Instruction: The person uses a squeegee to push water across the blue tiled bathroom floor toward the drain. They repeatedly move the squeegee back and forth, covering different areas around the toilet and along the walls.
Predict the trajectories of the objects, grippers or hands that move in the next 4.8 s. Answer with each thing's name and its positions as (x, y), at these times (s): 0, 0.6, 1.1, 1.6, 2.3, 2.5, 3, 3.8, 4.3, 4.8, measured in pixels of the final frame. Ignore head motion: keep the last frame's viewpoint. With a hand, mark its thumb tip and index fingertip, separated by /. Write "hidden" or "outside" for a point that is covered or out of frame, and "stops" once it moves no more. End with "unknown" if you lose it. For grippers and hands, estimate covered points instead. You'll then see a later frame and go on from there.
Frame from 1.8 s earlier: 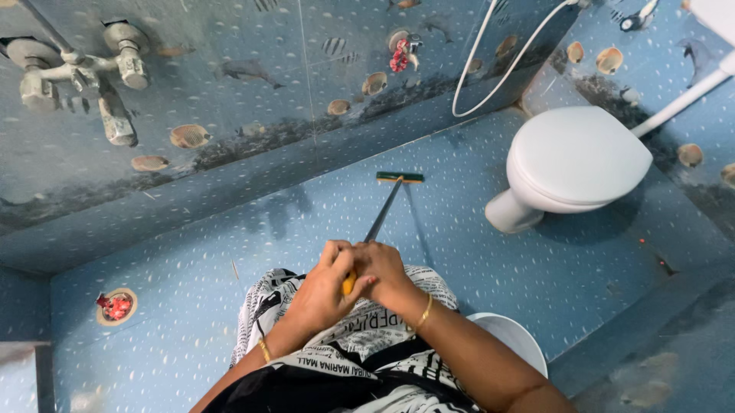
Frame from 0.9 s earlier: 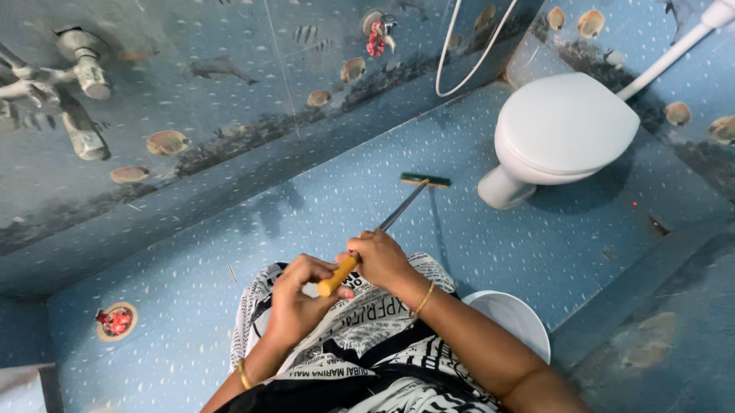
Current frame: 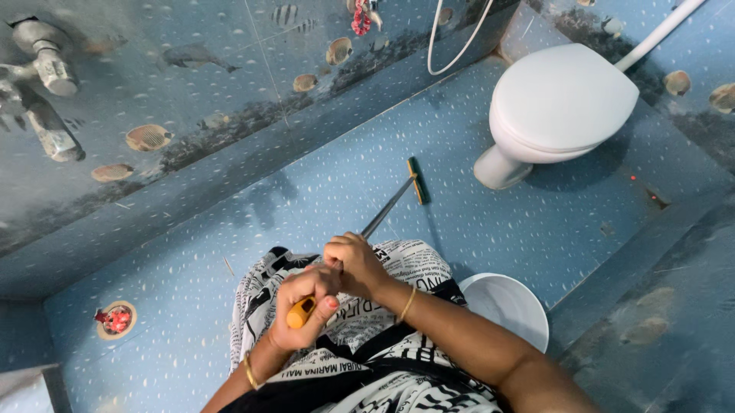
long-handled squeegee with yellow grip: (376, 221) (360, 217) (350, 233) (319, 241) (335, 217) (320, 240) (328, 245) (403, 192) (349, 209) (460, 159)
left hand: (342, 299)/(319, 306) (368, 316)/(346, 317) (355, 361)/(321, 352) (354, 368)/(322, 362) (354, 295)/(346, 305) (358, 347)/(341, 349) (353, 366)/(325, 372) (360, 287)/(348, 245) (323, 287)/(306, 256) (354, 303)/(354, 281)
right hand: (322, 271)/(337, 267) (321, 287)/(339, 280) (310, 324)/(319, 308) (302, 332)/(305, 317) (302, 284)/(323, 276) (304, 315)/(321, 312) (313, 348)/(322, 324) (358, 239)/(376, 236) (301, 263)/(314, 256) (430, 193)/(439, 186)

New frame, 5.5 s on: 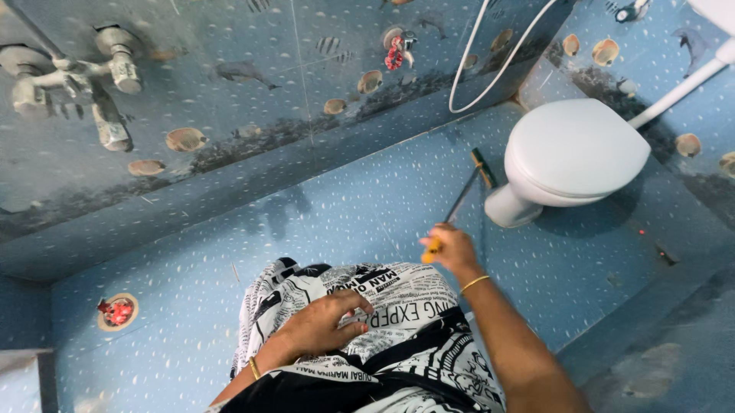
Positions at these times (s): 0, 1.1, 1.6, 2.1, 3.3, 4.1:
long-handled squeegee with yellow grip: (457, 203) (401, 243) (380, 236) (343, 251) (313, 260) (331, 273)
left hand: (368, 330)/(370, 313) (375, 329)/(376, 281) (374, 333)/(373, 279) (354, 320)/(353, 262) (360, 341)/(362, 301) (340, 312)/(330, 278)
right hand: (420, 246)/(432, 237) (372, 293)/(372, 289) (364, 305)/(364, 296) (355, 323)/(352, 291) (357, 283)/(362, 289) (320, 340)/(342, 340)

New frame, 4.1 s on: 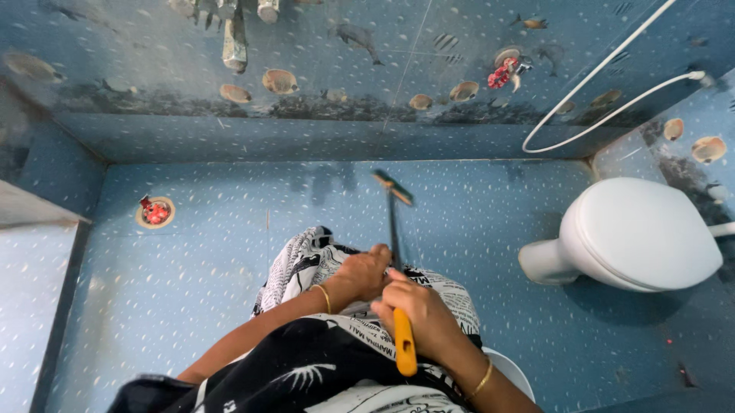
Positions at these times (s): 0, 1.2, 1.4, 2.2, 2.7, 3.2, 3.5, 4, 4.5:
long-handled squeegee with yellow grip: (395, 250) (325, 231) (328, 239) (306, 221) (305, 228) (332, 255) (299, 262) (318, 263) (239, 224)
left hand: (381, 288)/(382, 254) (431, 308)/(417, 286) (449, 334)/(431, 300) (404, 270)/(395, 259) (390, 270)/(367, 209) (337, 268)/(322, 246) (294, 275)/(286, 251) (325, 268)/(315, 259) (297, 251)/(283, 220)
right hand: (375, 305)/(395, 314) (360, 274)/(354, 259) (366, 280)/(360, 280) (347, 275)/(334, 247) (399, 257)/(411, 272) (408, 270)/(415, 278) (349, 277)/(356, 282) (389, 344)/(377, 300) (316, 292)/(316, 283)

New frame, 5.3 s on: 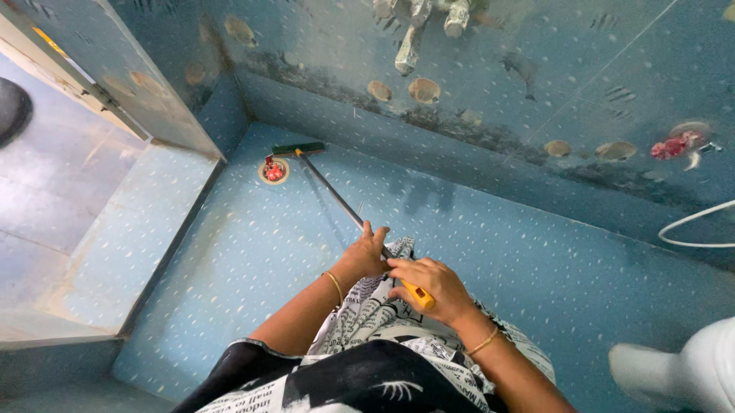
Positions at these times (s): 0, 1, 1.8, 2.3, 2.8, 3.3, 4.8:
long-handled squeegee with yellow grip: (354, 216) (345, 214) (241, 201) (260, 205) (283, 231) (297, 231) (398, 232)
left hand: (391, 268)/(387, 229) (388, 266)/(378, 247) (219, 219)/(229, 232) (268, 224)/(269, 230) (305, 265)/(302, 275) (333, 271)/(325, 280) (422, 279)/(417, 273)
right hand: (391, 298)/(394, 279) (383, 289)/(388, 281) (405, 326)/(394, 297) (412, 324)/(399, 296) (414, 323)/(404, 293) (416, 324)/(407, 291) (395, 312)/(402, 285)

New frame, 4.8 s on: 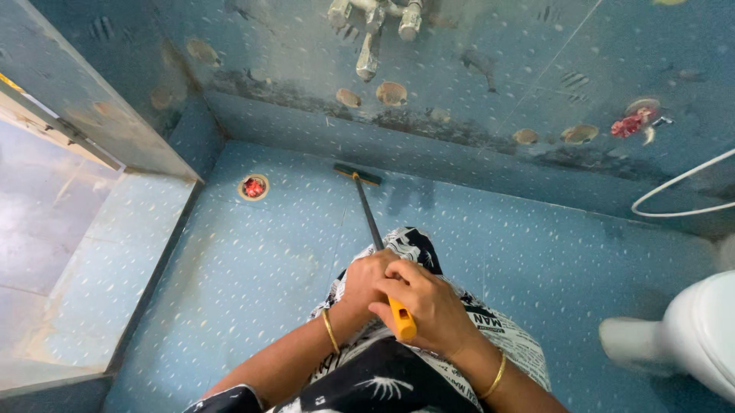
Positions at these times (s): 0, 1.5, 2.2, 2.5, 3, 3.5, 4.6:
long-handled squeegee with yellow grip: (374, 233) (367, 246) (399, 243) (416, 245) (435, 258) (471, 263) (504, 271)
left hand: (404, 277)/(399, 271) (387, 297)/(384, 289) (406, 298)/(407, 268) (419, 297)/(419, 272) (430, 324)/(443, 277) (445, 341)/(465, 275) (487, 394)/(503, 362)
right hand: (374, 311)/(379, 284) (372, 332)/(386, 321) (398, 312)/(408, 311) (416, 314)/(424, 308) (433, 340)/(439, 334) (460, 333)/(464, 323) (471, 311)/(481, 311)

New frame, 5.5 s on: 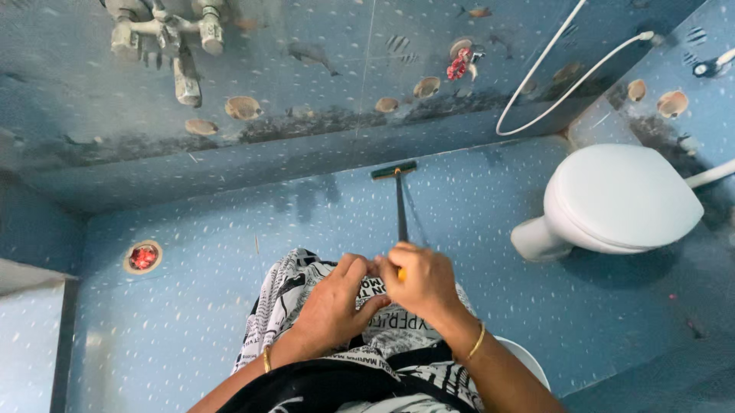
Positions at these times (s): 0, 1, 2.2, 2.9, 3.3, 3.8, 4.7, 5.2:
long-handled squeegee with yellow grip: (402, 221) (483, 188) (457, 252) (404, 252) (358, 268) (348, 264) (303, 258) (282, 257)
left hand: (384, 301)/(372, 273) (383, 331)/(381, 305) (381, 342)/(380, 325) (403, 359)/(407, 305) (399, 378)/(400, 357) (396, 411)/(379, 366) (374, 380)/(352, 339) (370, 360)/(347, 332)
right hand: (380, 262)/(396, 273) (503, 196)/(508, 195) (453, 271)/(467, 279) (411, 269)/(418, 271) (362, 334)/(365, 308) (354, 314)/(354, 298) (318, 307)/(312, 293) (308, 310)/(300, 296)

